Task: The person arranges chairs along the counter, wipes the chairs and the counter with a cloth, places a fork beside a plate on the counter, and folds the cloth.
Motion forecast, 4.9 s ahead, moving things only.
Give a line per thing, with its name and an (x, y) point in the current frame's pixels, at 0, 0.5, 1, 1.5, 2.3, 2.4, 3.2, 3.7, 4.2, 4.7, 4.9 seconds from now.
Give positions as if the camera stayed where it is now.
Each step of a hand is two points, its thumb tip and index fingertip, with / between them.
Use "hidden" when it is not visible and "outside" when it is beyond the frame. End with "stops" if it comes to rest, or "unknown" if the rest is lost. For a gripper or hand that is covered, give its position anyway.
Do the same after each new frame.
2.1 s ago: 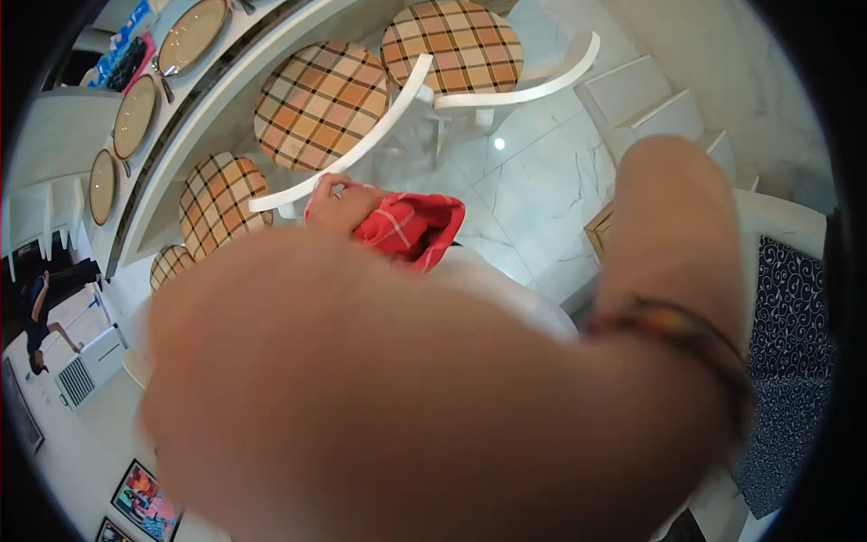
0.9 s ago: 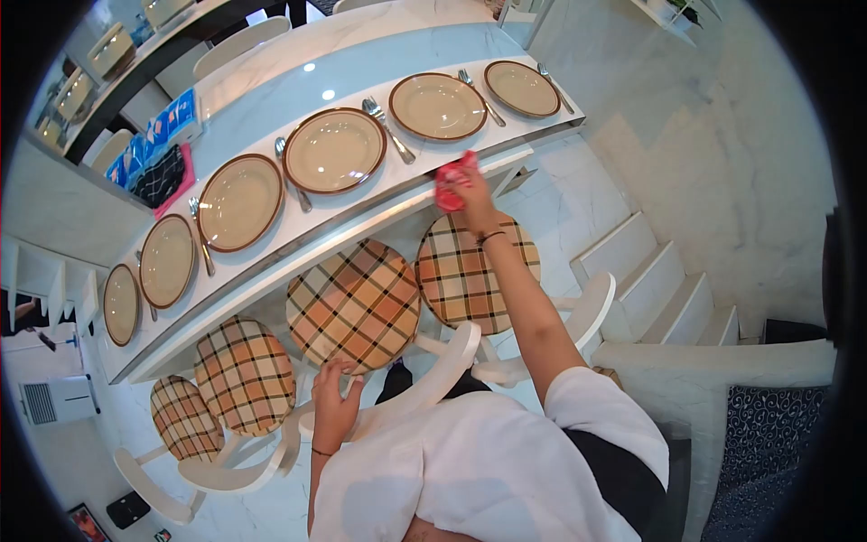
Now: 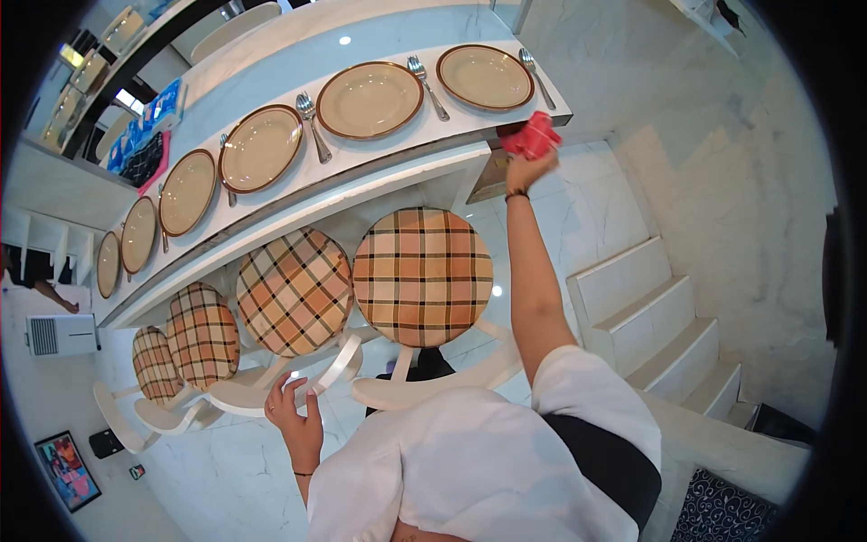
red checked cloth: (532, 137) (501, 140) (369, 270) (612, 294) (620, 153) (595, 117) (546, 75) (542, 81) (546, 40) (507, 29) (554, 71)
left hand: (312, 395)/(306, 384) (303, 421)/(297, 411) (289, 401)/(290, 395) (402, 339)/(407, 335) (601, 226)/(602, 222) (592, 200)/(594, 197) (574, 98)/(576, 92) (583, 116)/(583, 110) (568, 111)/(569, 104) (543, 101)/(544, 96) (544, 93)/(546, 88)
right hand: (523, 155)/(542, 143) (492, 158)/(498, 142) (384, 269)/(370, 266) (631, 294)/(638, 282) (626, 146)/(625, 141) (599, 115)/(598, 113) (540, 68)/(535, 66) (537, 78)/(530, 76) (552, 45)/(545, 34) (518, 34)/(508, 31) (553, 63)/(548, 61)

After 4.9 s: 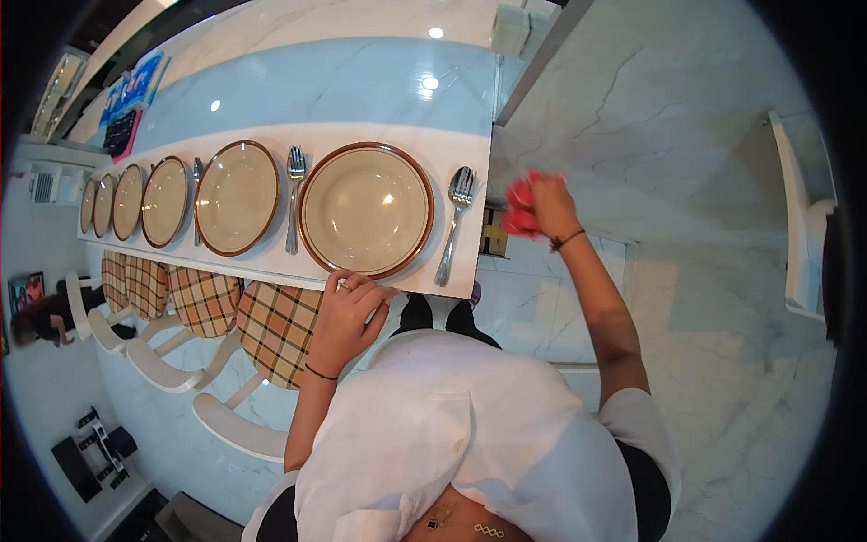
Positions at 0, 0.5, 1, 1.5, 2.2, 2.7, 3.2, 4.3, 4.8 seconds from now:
red checked cloth: (524, 206) (487, 147) (491, 219) (564, 275) (470, 371) (375, 410) (290, 456) stops
left hand: (384, 300)/(391, 295) (391, 300)/(401, 294) (386, 299)/(395, 292) (466, 353)/(473, 351) (486, 394)/(476, 371) (329, 426)/(326, 425) (302, 445)/(276, 431) (273, 455)/(263, 444) (201, 436)/(196, 434)
right hand: (532, 193)/(529, 185) (507, 175)/(497, 154) (491, 244)/(492, 229) (588, 282)/(600, 271) (494, 359)/(489, 356) (393, 383)/(403, 376) (261, 465)/(267, 459) (350, 432)/(338, 422) (440, 438)/(429, 429)

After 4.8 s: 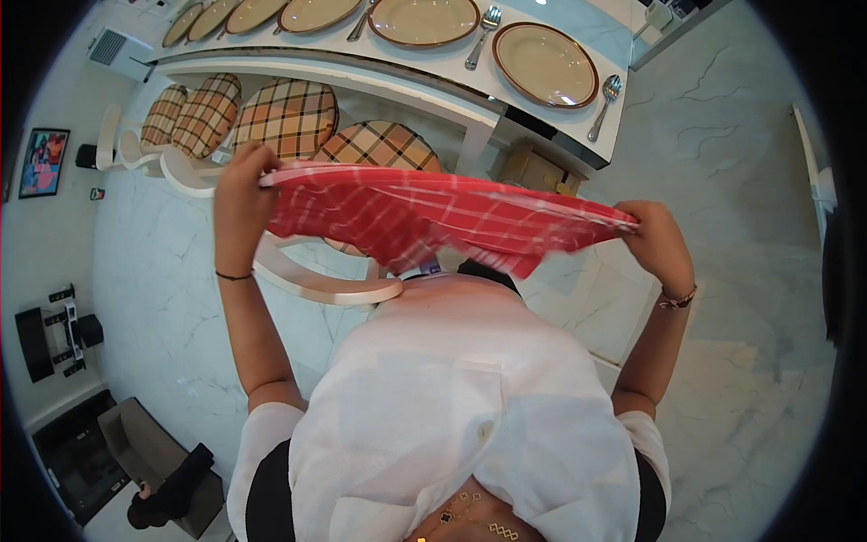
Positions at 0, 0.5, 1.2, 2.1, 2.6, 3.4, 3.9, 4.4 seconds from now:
red checked cloth: (447, 214) (442, 178) (464, 227) (477, 231) (431, 227) (532, 140) (496, 96) (457, 101)
left hand: (276, 178)/(277, 165) (265, 173)/(270, 159) (308, 178)/(326, 175) (297, 182)/(318, 193) (426, 193)/(450, 212) (536, 120)/(529, 132) (368, 52)/(381, 55) (428, 76)/(437, 92)
right hand: (620, 233)/(614, 215) (649, 207)/(642, 193) (637, 189)/(627, 182) (645, 195)/(641, 200) (449, 223)/(454, 211) (537, 144)/(543, 129) (558, 135)/(559, 125) (485, 131)/(482, 101)

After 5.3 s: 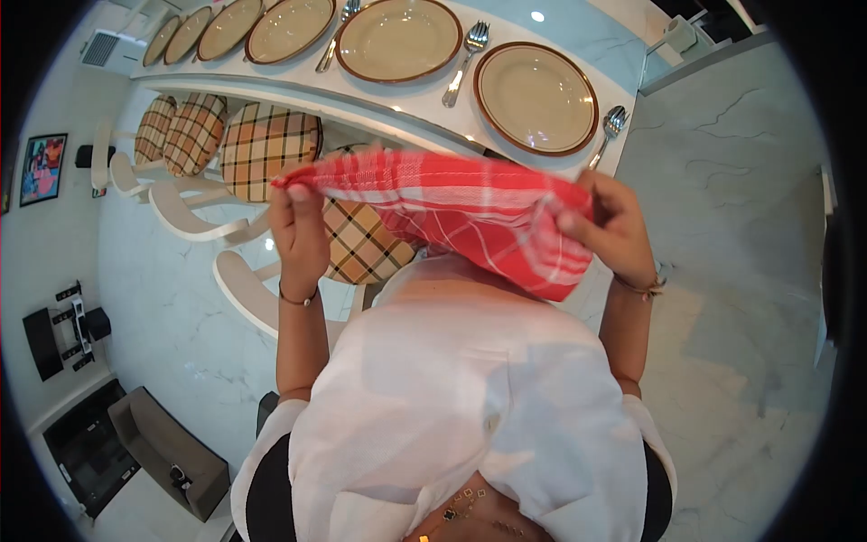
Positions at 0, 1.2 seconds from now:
red checked cloth: (461, 210) (444, 236)
left hand: (292, 193)/(317, 175) (367, 252)/(378, 237)
right hand: (572, 231)/(584, 224) (536, 257)/(513, 228)

